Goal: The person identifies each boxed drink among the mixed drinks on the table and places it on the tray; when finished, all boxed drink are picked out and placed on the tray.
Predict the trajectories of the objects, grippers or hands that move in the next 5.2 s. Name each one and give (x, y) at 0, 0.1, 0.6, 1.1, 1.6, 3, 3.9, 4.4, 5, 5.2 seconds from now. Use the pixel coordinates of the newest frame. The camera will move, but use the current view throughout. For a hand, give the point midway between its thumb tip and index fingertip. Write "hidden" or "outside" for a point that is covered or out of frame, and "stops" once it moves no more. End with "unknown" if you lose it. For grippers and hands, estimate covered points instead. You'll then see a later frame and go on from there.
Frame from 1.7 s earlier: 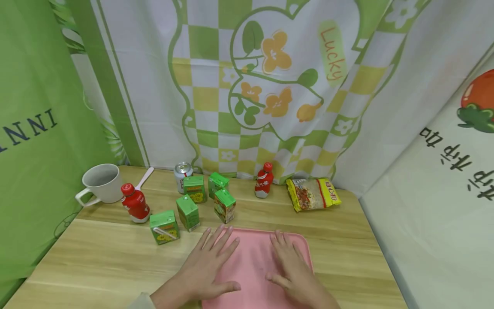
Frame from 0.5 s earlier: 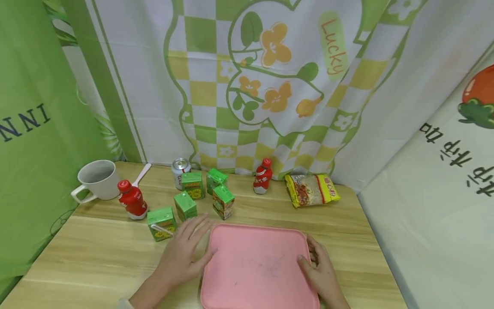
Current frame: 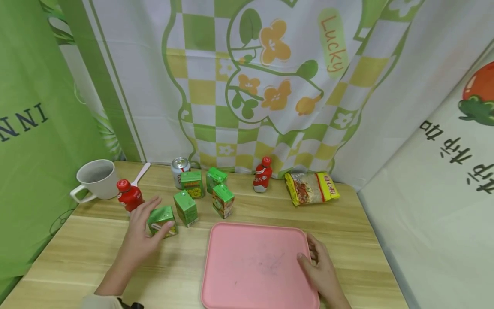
green juice box with straw: (163, 222) (163, 222) (163, 222) (162, 222) (163, 225) (226, 231) stops
left hand: (172, 209) (170, 209) (168, 211) (171, 211) (172, 215) (236, 224) (239, 224) (237, 220) (210, 201) (201, 197)

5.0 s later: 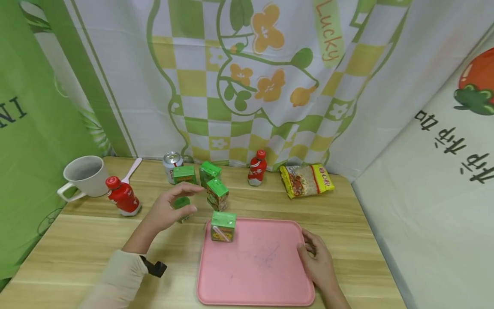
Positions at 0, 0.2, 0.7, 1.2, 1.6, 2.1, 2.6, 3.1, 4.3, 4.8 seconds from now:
green juice box with yellow lettering: (181, 207) (181, 207) (179, 204) (177, 205) (173, 207) (173, 207) (173, 207) (177, 205) (263, 225) (268, 223)
left hand: (203, 198) (194, 194) (186, 190) (184, 193) (181, 196) (183, 198) (183, 199) (187, 196) (276, 221) (279, 220)

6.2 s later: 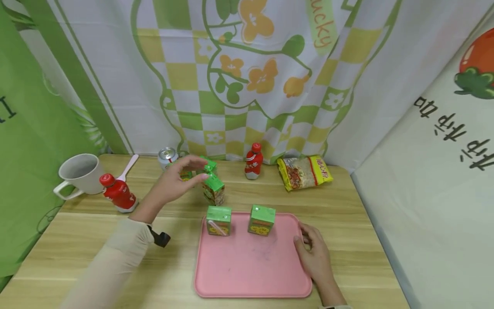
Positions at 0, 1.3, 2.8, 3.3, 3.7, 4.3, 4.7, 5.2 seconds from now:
green juice box with yellow lettering: (186, 175) (182, 176) (181, 179) (184, 170) (193, 166) (257, 191) (297, 213) (301, 221)
left hand: (211, 170) (193, 165) (187, 169) (192, 163) (202, 157) (268, 188) (309, 209) (310, 217)
right hand: (299, 229) (299, 228) (299, 230) (298, 231) (298, 230) (299, 231) (311, 223) (312, 225)

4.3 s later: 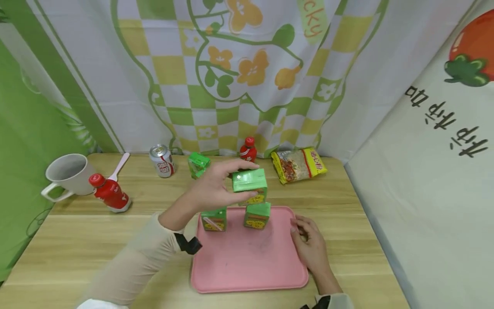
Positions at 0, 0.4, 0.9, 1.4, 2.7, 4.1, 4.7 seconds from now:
green juice box with yellow lettering: (250, 186) (291, 207) (296, 214) (290, 216) (285, 211) stops
left hand: (260, 183) (302, 203) (304, 210) (296, 210) (220, 159) (206, 156) (201, 154)
right hand: (294, 224) (305, 216) (306, 218) (302, 220) (299, 221) stops

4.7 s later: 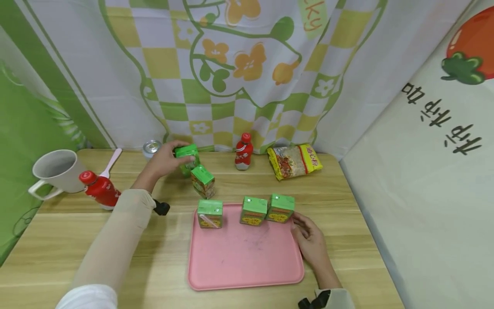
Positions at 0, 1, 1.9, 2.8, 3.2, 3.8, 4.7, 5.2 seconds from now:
bright green drink carton: (188, 159) (191, 166) (206, 244) (209, 251) stops
left hand: (196, 151) (201, 160) (220, 243) (222, 251) (221, 246) (193, 198) (207, 172) (207, 175)

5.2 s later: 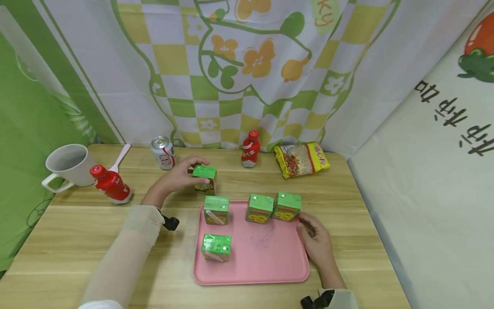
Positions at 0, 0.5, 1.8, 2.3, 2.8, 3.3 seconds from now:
green and brown drink carton: (205, 179) (204, 180) (220, 170) (261, 227) (276, 250) (276, 248)
left hand: (213, 172) (216, 174) (233, 168) (276, 229) (286, 249) (284, 248)

